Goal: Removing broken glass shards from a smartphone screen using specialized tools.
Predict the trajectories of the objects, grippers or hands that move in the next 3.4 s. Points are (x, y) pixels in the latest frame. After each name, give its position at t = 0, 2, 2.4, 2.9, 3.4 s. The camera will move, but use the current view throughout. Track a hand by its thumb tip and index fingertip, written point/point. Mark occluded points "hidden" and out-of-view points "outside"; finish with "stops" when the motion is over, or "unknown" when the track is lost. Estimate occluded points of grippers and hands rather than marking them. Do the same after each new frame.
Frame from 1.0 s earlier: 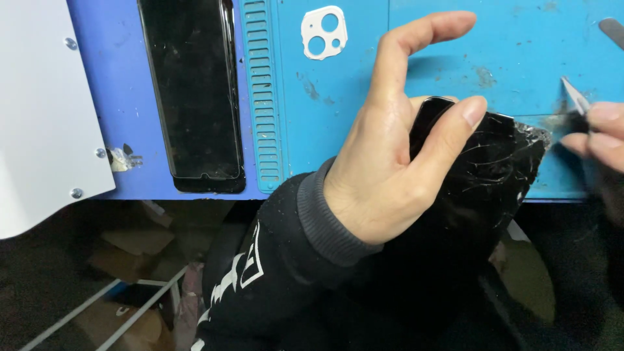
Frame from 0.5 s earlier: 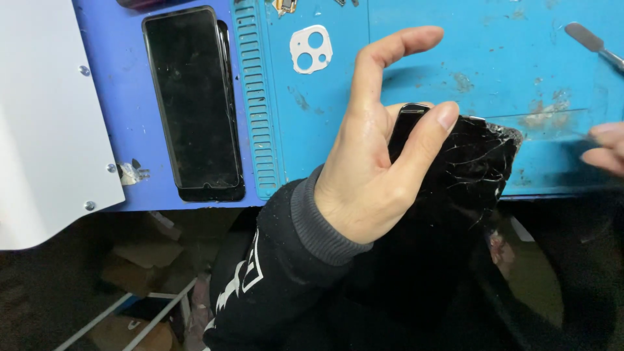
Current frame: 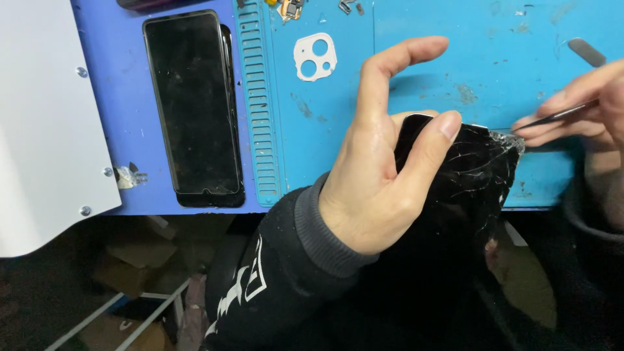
black smartphone with cracked screen: (444, 213) (443, 198) (441, 191) (435, 215) (443, 208)
metal scalpel: (590, 105) (588, 108) outside outside outside
left hand: (451, 126)/(429, 56) (437, 100)/(408, 35) (438, 103)/(420, 31) (448, 144)/(434, 83) (445, 154)/(419, 68)
right hand: (615, 118)/(588, 107) (614, 101)/(588, 120) (564, 79)/(599, 59) (562, 91)/(590, 77) (578, 84)/(609, 72)

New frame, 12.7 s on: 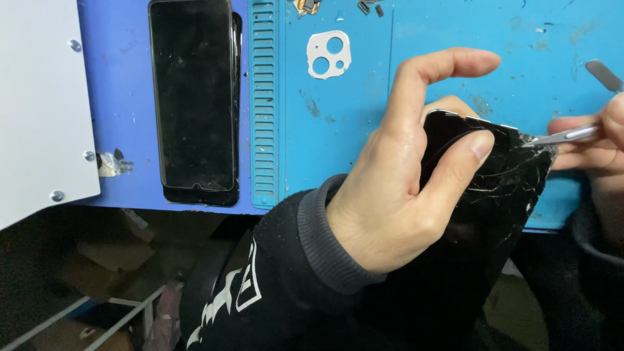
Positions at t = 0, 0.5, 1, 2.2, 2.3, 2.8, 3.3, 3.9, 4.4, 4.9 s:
black smartphone with cracked screen: (466, 219) (469, 216) (464, 215) (469, 198) (469, 200) (472, 199) (452, 190) stops
metal scalpel: hidden hidden (610, 113) (609, 159) (601, 152) (567, 167) outside (565, 184) (549, 178) (565, 183)
left hand: (481, 144)/(472, 74) (481, 140)/(470, 71) (476, 132)/(459, 53) (491, 113)/(484, 25) (493, 114)/(485, 28) (496, 109)/(486, 19) (465, 103)/(452, 26) (471, 104)/(457, 13) (475, 99)/(456, 19) (474, 98)/(457, 13)

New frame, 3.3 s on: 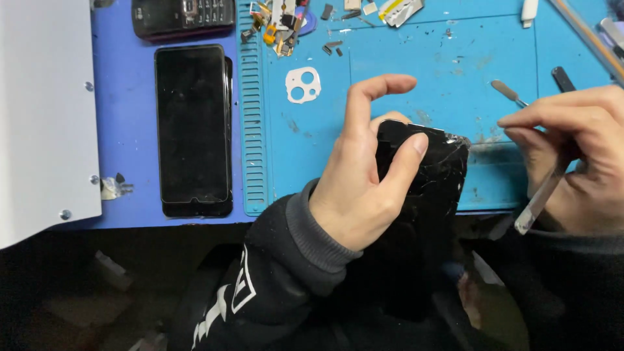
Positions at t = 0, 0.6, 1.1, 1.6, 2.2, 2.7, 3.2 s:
black smartphone with cracked screen: (419, 210) (417, 210) (422, 208) (419, 209) (420, 211) (430, 202) (424, 194)
metal scalpel: (551, 180) (506, 199) (498, 195) (508, 198) (487, 201) (525, 186) (512, 165)
left hand: (421, 142)/(405, 85) (425, 142)/(407, 77) (428, 138)/(407, 81) (427, 137)/(407, 77) (431, 138)/(411, 75) (435, 140)/(412, 78) (413, 107)/(368, 53)
right hand: (516, 132)/(522, 124) (472, 149)/(464, 122) (480, 142)/(468, 133) (476, 139)/(475, 117) (503, 149)/(473, 130) (499, 138)/(501, 113) (500, 144)/(495, 114)

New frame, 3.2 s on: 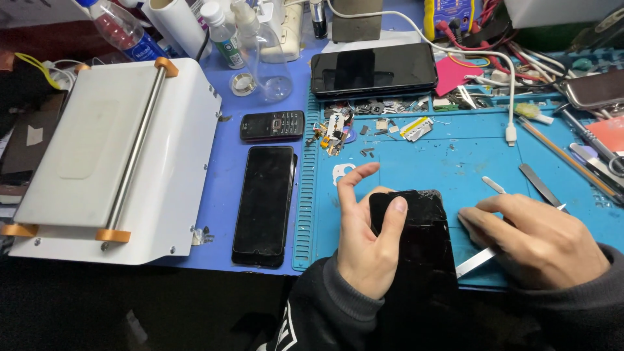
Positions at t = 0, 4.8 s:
metal scalpel: (492, 252) (529, 224)
left hand: (404, 202)/(376, 169) (423, 213)/(407, 181)
right hand: (481, 235)/(471, 212) (533, 212)/(511, 236)

